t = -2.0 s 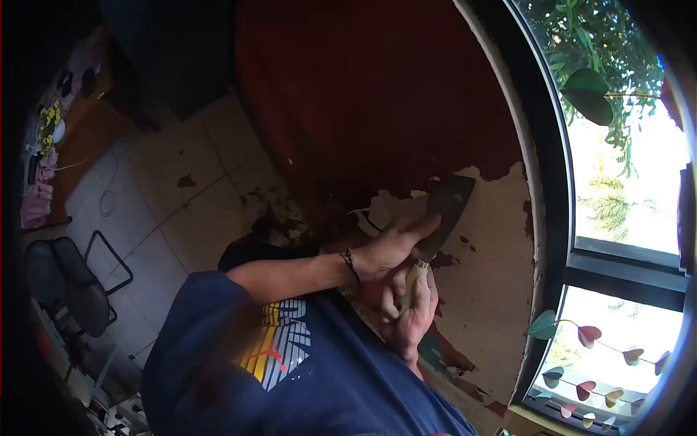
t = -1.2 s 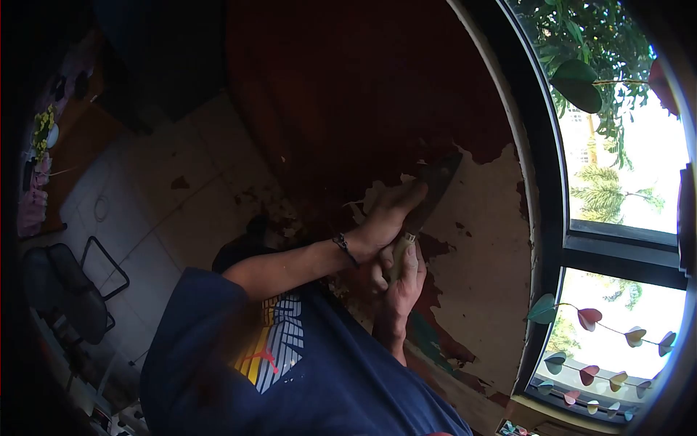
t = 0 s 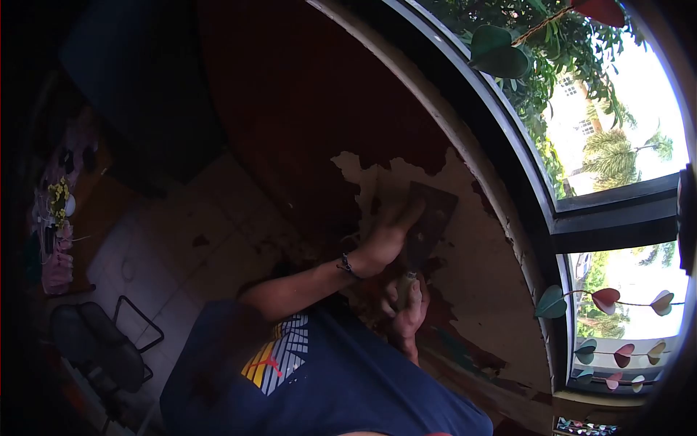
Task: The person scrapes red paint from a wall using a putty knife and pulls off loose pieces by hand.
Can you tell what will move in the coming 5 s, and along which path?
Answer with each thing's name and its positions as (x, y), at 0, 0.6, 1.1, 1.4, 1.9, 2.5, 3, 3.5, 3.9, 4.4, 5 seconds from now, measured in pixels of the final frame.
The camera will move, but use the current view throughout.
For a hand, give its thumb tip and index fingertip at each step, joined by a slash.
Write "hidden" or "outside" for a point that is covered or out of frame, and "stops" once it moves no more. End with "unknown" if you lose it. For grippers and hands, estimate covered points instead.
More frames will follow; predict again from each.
putty knife with pale handle: (420, 244) (417, 246) (417, 241) (417, 241) (425, 244) (426, 239) (428, 237) (429, 220) (429, 223) (414, 199) (421, 251)
left hand: (421, 206)/(432, 201) (418, 201)/(427, 217) (423, 196)/(431, 214) (426, 192)/(435, 207) (433, 193)/(437, 207) (432, 189)/(438, 204) (433, 179)/(440, 189) (427, 187)/(436, 205) (424, 179)/(431, 199) (407, 161)/(421, 189) (420, 225)/(421, 242)
right hand: (416, 279)/(401, 270) (416, 280)/(400, 258) (415, 275)/(402, 251) (410, 274)/(398, 250) (420, 277)/(410, 251) (423, 274)/(413, 246) (428, 263)/(419, 234) (434, 262)/(426, 229) (432, 256)/(419, 226) (426, 244)/(412, 212) (421, 284)/(416, 258)

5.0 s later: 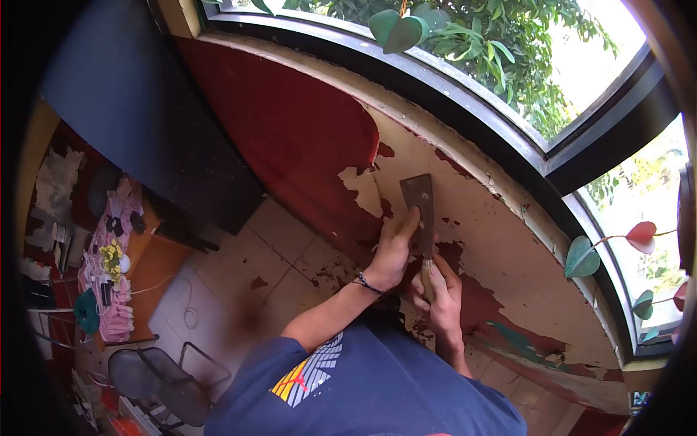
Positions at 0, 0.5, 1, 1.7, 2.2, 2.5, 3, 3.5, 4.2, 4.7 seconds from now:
putty knife with pale handle: (425, 234) (415, 216) (406, 216) (396, 207) (407, 225) (391, 212) (417, 222) (425, 222) (403, 222) (400, 218)
left hand: (414, 210)/(424, 226) (397, 185)/(413, 204) (391, 182)/(408, 199) (381, 173)/(398, 191) (396, 187)/(409, 203) (378, 179)/(392, 191) (404, 187)/(418, 206) (399, 183)/(423, 195) (389, 181)/(410, 200) (387, 179)/(407, 196)
right hand: (430, 267)/(424, 243) (423, 253)/(410, 230) (414, 249)/(402, 227) (405, 237)/(393, 220) (415, 254)/(399, 239) (396, 244)/(384, 225) (429, 257)/(416, 235) (442, 244)/(414, 244) (413, 245)/(388, 246) (409, 245)/(382, 243)

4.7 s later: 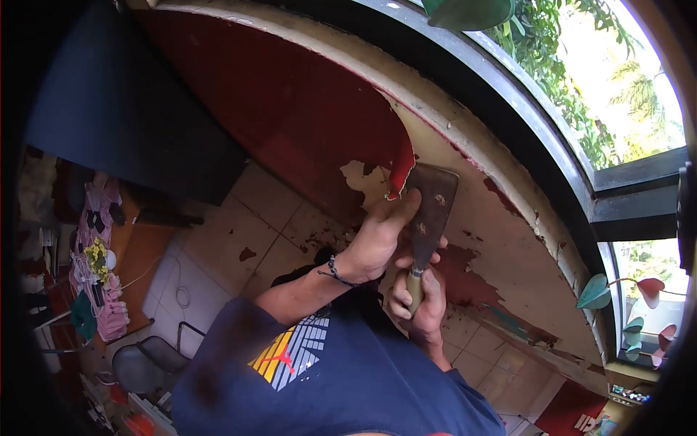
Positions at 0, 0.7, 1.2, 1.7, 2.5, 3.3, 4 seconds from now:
left hand: (411, 194)/(432, 212) (416, 190)/(438, 211) (418, 199)/(437, 213) (416, 195)/(441, 215) (412, 197)/(430, 228) (407, 200)/(420, 223) (407, 198)/(418, 219)
right hand: (431, 271)/(399, 265) (442, 263)/(407, 259) (431, 286)/(417, 261) (438, 272)/(424, 251) (423, 292)/(418, 256) (416, 284)/(411, 255) (410, 271)/(404, 248)

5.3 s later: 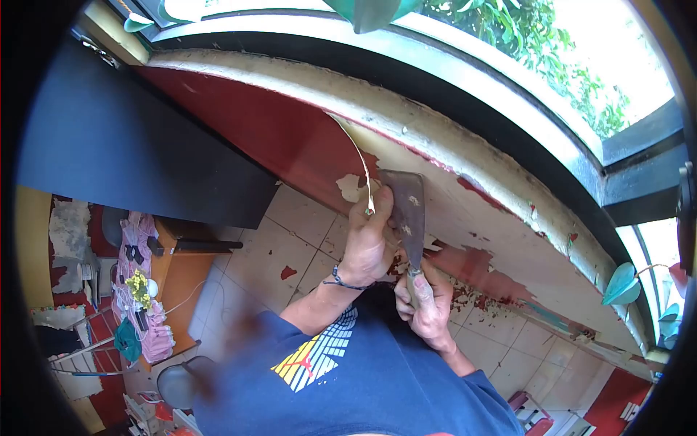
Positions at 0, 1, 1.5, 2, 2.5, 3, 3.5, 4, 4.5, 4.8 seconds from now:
putty knife with pale handle: (413, 240) (413, 228) (432, 250) (420, 249) (434, 247) (415, 242) (361, 230) (432, 240) (426, 256) (419, 254)
peeling flap of red paint: (356, 158) (368, 173) (383, 174) (349, 179) (363, 180) (372, 174) (369, 159) (365, 151) stops
left hand: (380, 184)/(395, 182) (371, 176)/(392, 182) (393, 198)/(403, 222) (371, 185)/(382, 212) (373, 181)/(393, 191) (375, 182)/(397, 186) (332, 191)/(349, 187) (410, 204)/(430, 206) (398, 198)/(417, 208) (397, 201)/(415, 208)
right hand: (418, 276)/(402, 251) (414, 263)/(399, 242) (424, 281)/(417, 257) (416, 276)/(406, 255) (430, 274)/(423, 250) (409, 275)/(408, 248) (368, 256)/(363, 244) (445, 280)/(427, 258) (433, 293)/(415, 262) (426, 302)/(409, 272)

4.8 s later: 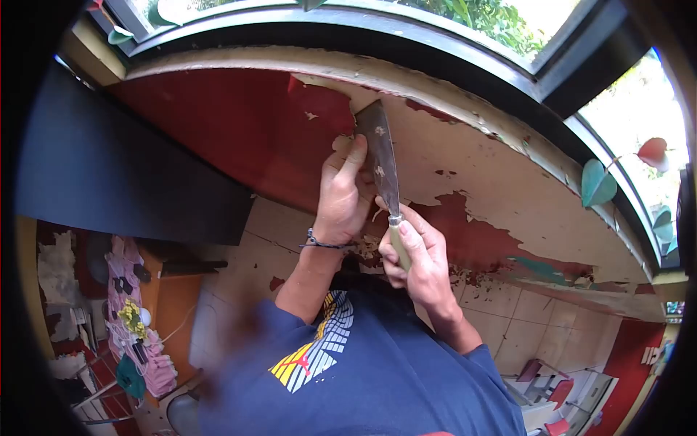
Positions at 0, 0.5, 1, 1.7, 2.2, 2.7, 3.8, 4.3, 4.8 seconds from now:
putty knife with pale handle: (387, 183) (398, 229) (409, 218) (404, 190) (392, 184) (385, 179) (372, 177) (358, 167) (343, 160)
peeling flap of red paint: (325, 107) (301, 103) (282, 98) (248, 94) (296, 102) stops
left hand: (358, 139)/(376, 145) (309, 87)/(268, 73) (293, 93)/(282, 78) (233, 92)/(215, 85) (365, 163)/(366, 162) (354, 145)/(377, 152) (344, 143)/(364, 155) (323, 137)/(345, 142) (308, 129)/(334, 133)
right hand: (404, 225)/(382, 205) (412, 260)/(397, 240) (417, 255)/(405, 234) (415, 224)/(397, 203) (402, 218)/(384, 198) (394, 212)/(379, 194) (383, 220)/(372, 195) (373, 208)/(357, 188) (357, 199)/(345, 178)

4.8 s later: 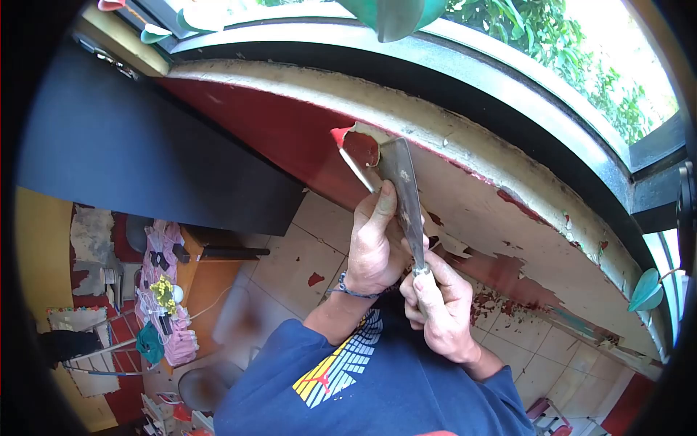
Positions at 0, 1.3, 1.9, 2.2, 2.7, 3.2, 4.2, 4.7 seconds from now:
putty knife with pale handle: (413, 231) (451, 257) (448, 259) (454, 255) (450, 260) (450, 257) (434, 237) (435, 244)
left hand: (377, 189)/(407, 196) (424, 212)/(446, 216) (418, 211)/(444, 215) (427, 210)/(451, 211) (423, 212)/(456, 216) (419, 206)/(452, 211) (392, 190)/(424, 185) (393, 187)/(416, 181)
right hand: (420, 280)/(410, 245) (460, 286)/(451, 261) (455, 291)/(451, 262) (463, 288)/(454, 263) (458, 294)/(450, 269) (459, 291)/(450, 268) (446, 269)/(438, 242) (450, 276)/(438, 251)

